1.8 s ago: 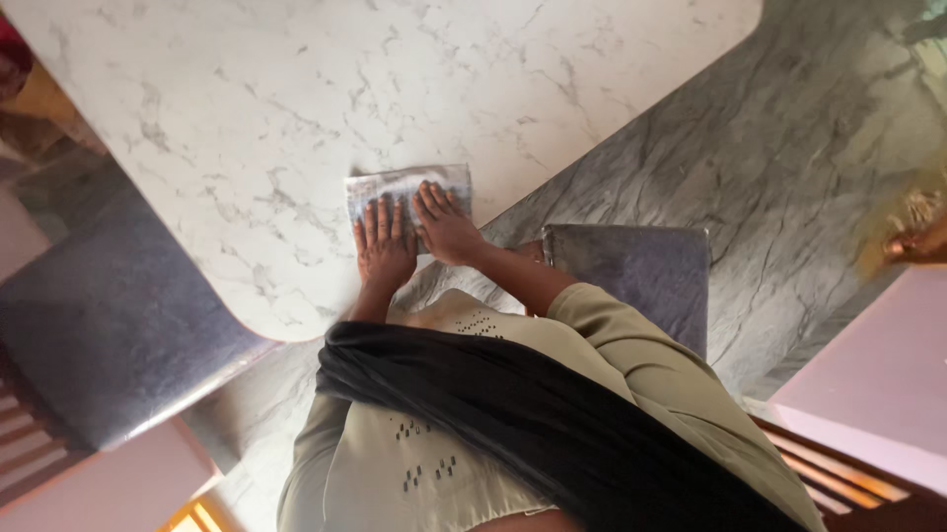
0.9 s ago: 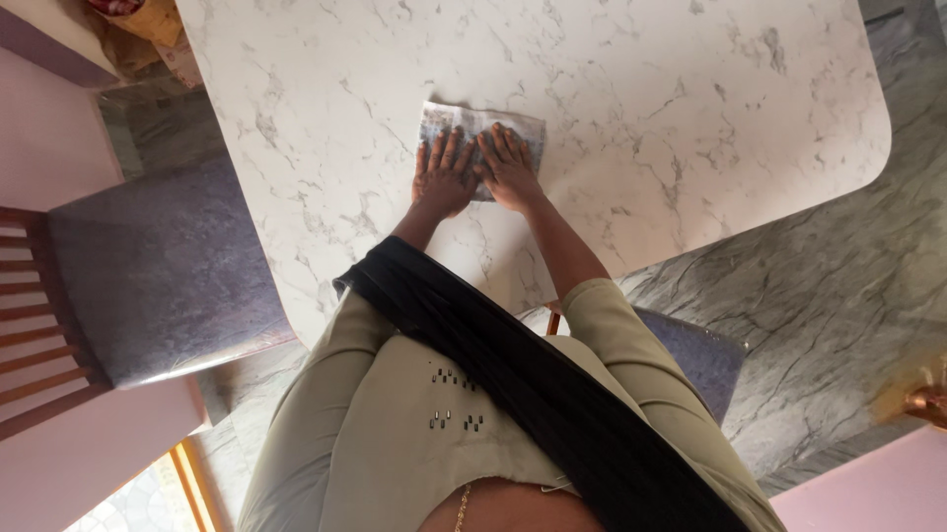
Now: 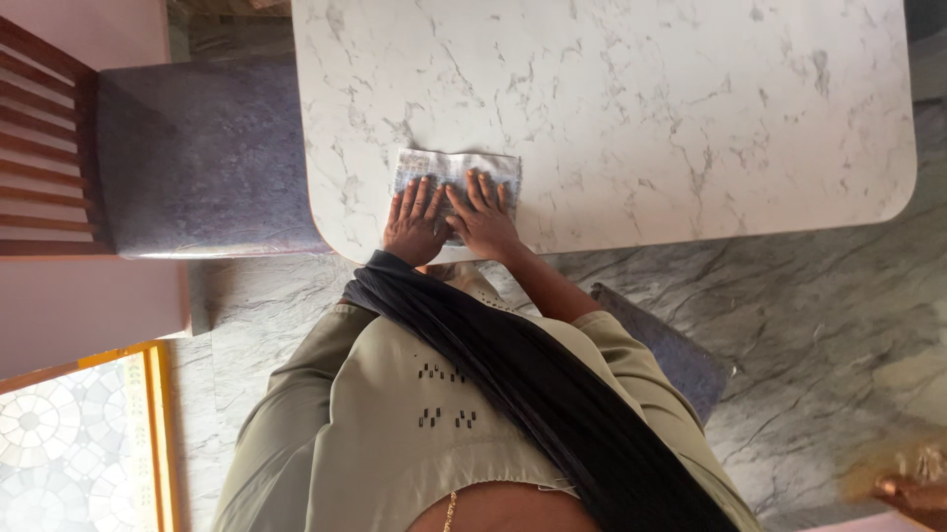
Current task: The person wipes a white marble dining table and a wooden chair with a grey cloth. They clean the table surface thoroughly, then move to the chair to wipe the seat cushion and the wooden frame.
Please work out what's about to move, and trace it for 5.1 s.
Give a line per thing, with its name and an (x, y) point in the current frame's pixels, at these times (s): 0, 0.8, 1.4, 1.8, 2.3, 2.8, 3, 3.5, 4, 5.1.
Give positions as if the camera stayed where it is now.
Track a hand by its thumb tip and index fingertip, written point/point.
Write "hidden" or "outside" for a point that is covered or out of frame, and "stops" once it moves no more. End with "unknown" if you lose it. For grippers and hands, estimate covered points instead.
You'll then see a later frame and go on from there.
grey folded cloth: (456, 194) (457, 201) (445, 153) (449, 155) (406, 155) (394, 153) (386, 122) (385, 56) (369, 118) (364, 28)
left hand: (450, 224)/(440, 186) (403, 283)/(385, 220) outside (45, 389)/(36, 330) (374, 163)/(376, 127) (379, 161)/(375, 120) (370, 131)/(357, 88) (366, 46)/(348, 13) (346, 113)/(329, 76) (358, 19)/outside
right hand: (450, 219)/(450, 189) (451, 230)/(460, 190) (417, 173)/(425, 135) (420, 172)/(430, 136) (382, 187)/(399, 137) (395, 156)/(410, 120) (380, 132)/(391, 101) (376, 63)/(390, 30) (359, 133)/(379, 97) (364, 27)/outside

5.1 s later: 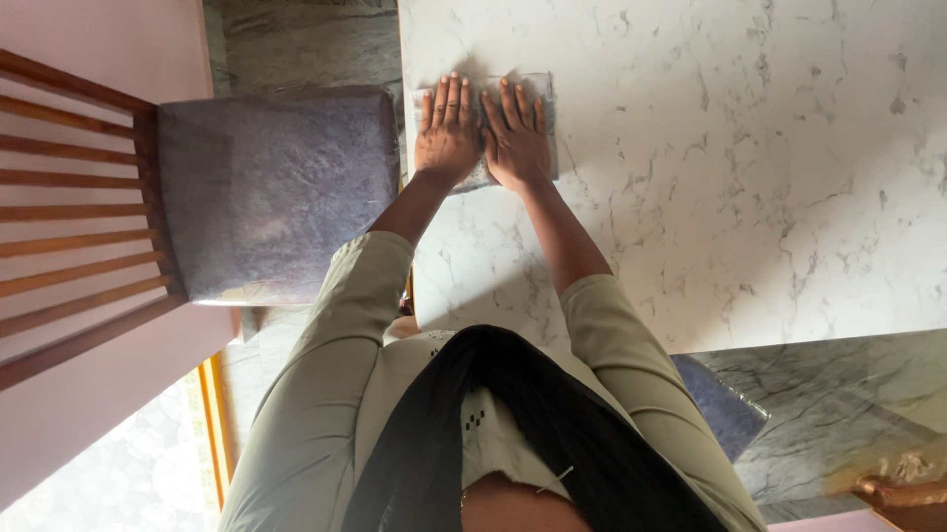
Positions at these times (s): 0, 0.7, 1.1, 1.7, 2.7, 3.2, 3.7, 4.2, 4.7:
grey folded cloth: (485, 130) (494, 224) (489, 262) (517, 218) (492, 327) (552, 274) (552, 287) (524, 330) (585, 318)
left hand: (481, 123)/(466, 83) (487, 244)/(490, 201) (483, 270)/(489, 238) (516, 228)/(524, 189) (486, 338)/(501, 308) (547, 282)/(565, 250) (542, 299)/(558, 266) (510, 343)/(528, 315) (577, 332)/(597, 302)
right hand: (486, 130)/(487, 92) (494, 230)/(508, 195) (489, 263)/(505, 234) (523, 212)/(540, 183) (493, 327)/(516, 301) (555, 273)/(579, 247) (551, 294)/(580, 270) (517, 344)/(547, 323) (584, 330)/(606, 306)

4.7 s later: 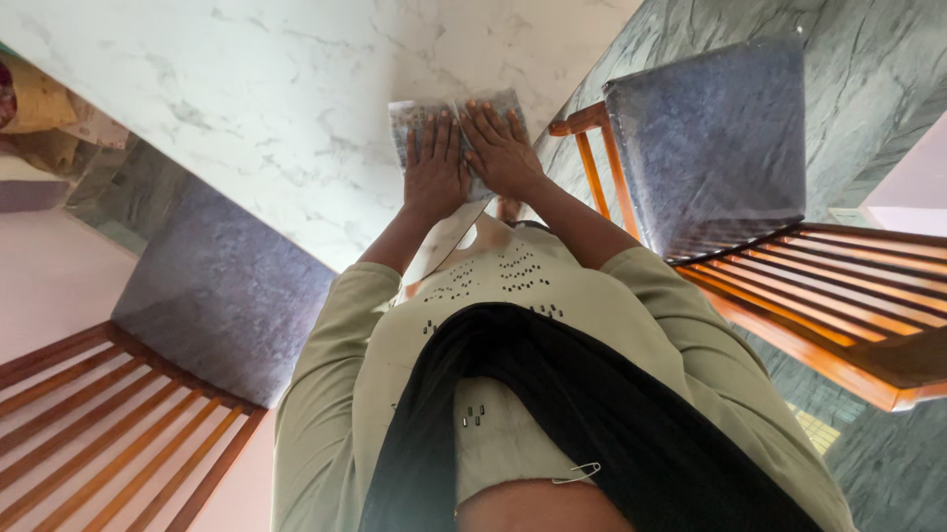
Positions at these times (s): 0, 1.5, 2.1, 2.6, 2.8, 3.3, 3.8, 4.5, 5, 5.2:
grey folded cloth: (459, 145) (513, 62) outside outside (527, 9) outside outside (557, 0) outside outside
left hand: (464, 162)/(452, 122) (521, 86)/(503, 47) outside outside (529, 31)/outside (553, 13)/outside outside (562, 29)/outside outside outside
right hand: (469, 155)/(465, 116) (524, 78)/(517, 37) outside outside (537, 31)/outside outside outside (557, 15)/outside outside outside

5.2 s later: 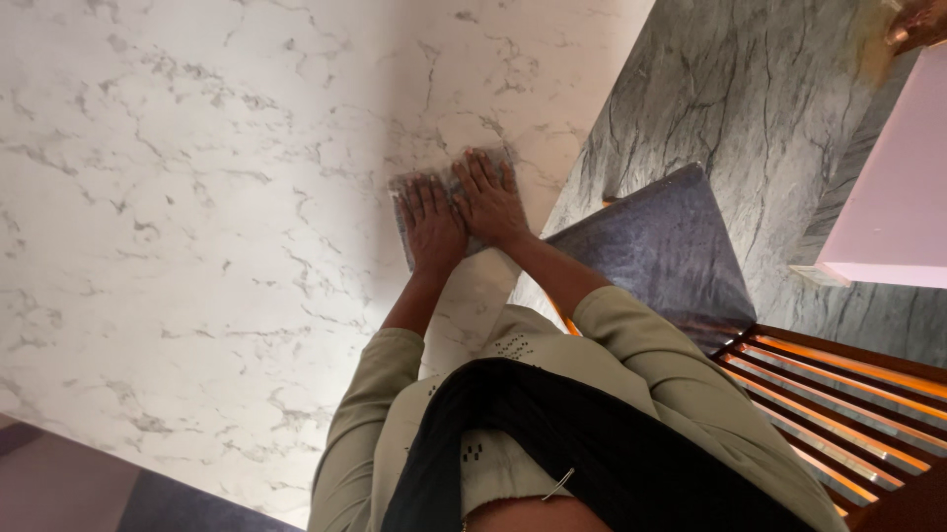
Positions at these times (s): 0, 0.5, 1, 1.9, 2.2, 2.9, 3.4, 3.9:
grey folded cloth: (457, 204) (451, 151) (470, 193) (451, 88) (459, 110) (470, 243) (425, 204) (429, 203)
left hand: (453, 205)/(432, 178) (451, 162)/(427, 131) (472, 199)/(447, 171) (457, 91)/(432, 60) (461, 115)/(436, 85) (478, 258)/(451, 235) (445, 215)/(409, 195) (435, 214)/(402, 189)
right hand: (457, 196)/(460, 163) (449, 151)/(445, 115) (475, 194)/(474, 156) (456, 90)/(445, 57) (463, 114)/(453, 79) (479, 256)/(460, 224) (442, 212)/(418, 184) (448, 220)/(422, 185)

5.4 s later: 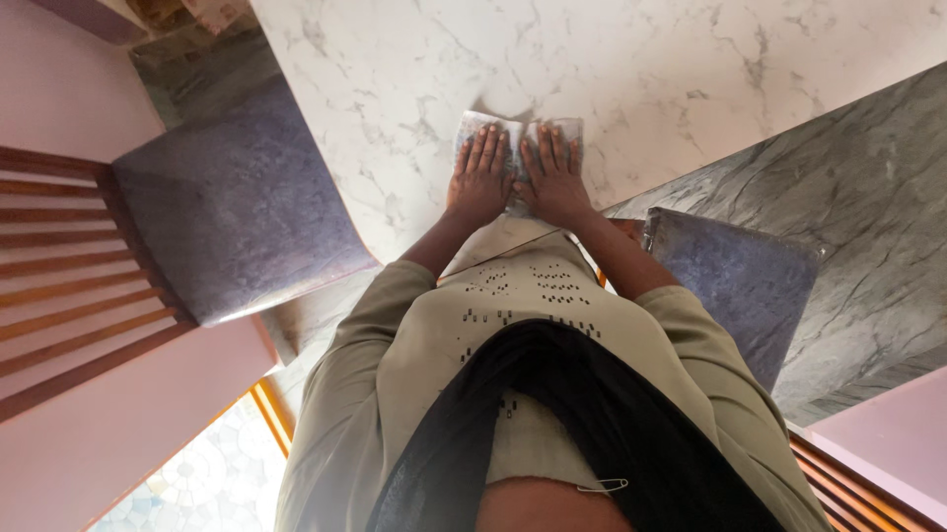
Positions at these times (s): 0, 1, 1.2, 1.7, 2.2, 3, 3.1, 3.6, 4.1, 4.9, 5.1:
grey folded cloth: (518, 164) (436, 132) (459, 119) (505, 164) (414, 182) (431, 94) (449, 102) (486, 155) (493, 61) (552, 76) (540, 127)
left hand: (510, 174)/(498, 134) (439, 139)/(411, 106) (459, 125)/(434, 88) (502, 181)/(488, 144) (417, 193)/(390, 163) (435, 104)/(409, 69) (455, 116)/(432, 80) (489, 181)/(472, 145) (501, 83)/(488, 36) (558, 103)/(556, 65) (543, 155)/(539, 116)
right hand: (514, 185)/(523, 141) (446, 152)/(434, 108) (468, 139)/(460, 91) (509, 197)/(507, 154) (428, 204)/(410, 166) (441, 118)/(443, 57) (460, 129)/(465, 69) (496, 191)/(494, 143) (497, 95)/(498, 35) (558, 115)/(580, 62) (545, 166)/(563, 117)

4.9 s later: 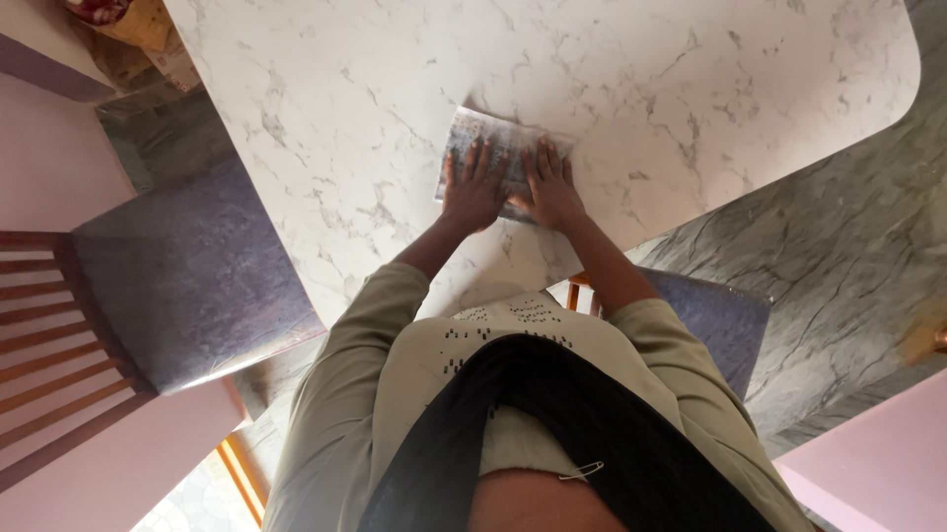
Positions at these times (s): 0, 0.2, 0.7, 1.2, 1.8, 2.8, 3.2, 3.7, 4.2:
grey folded cloth: (502, 166) (492, 213) (453, 252) (485, 200) (538, 225) (381, 275) (387, 205) (456, 205) (419, 257)
left hand: (507, 192)/(504, 156) (495, 239)/(490, 203) (449, 270)/(439, 232) (489, 215)/(479, 173) (536, 239)/(538, 202) (392, 304)/(361, 271) (399, 228)/(370, 192) (460, 232)/(441, 193) (426, 287)/(407, 251)
right hand: (509, 199)/(528, 151) (498, 247)/(513, 202) (445, 270)/(454, 227) (484, 215)/(490, 172) (533, 240)/(551, 200) (386, 317)/(366, 267) (389, 239)/(378, 190) (456, 239)/(465, 191) (424, 293)/(423, 242)

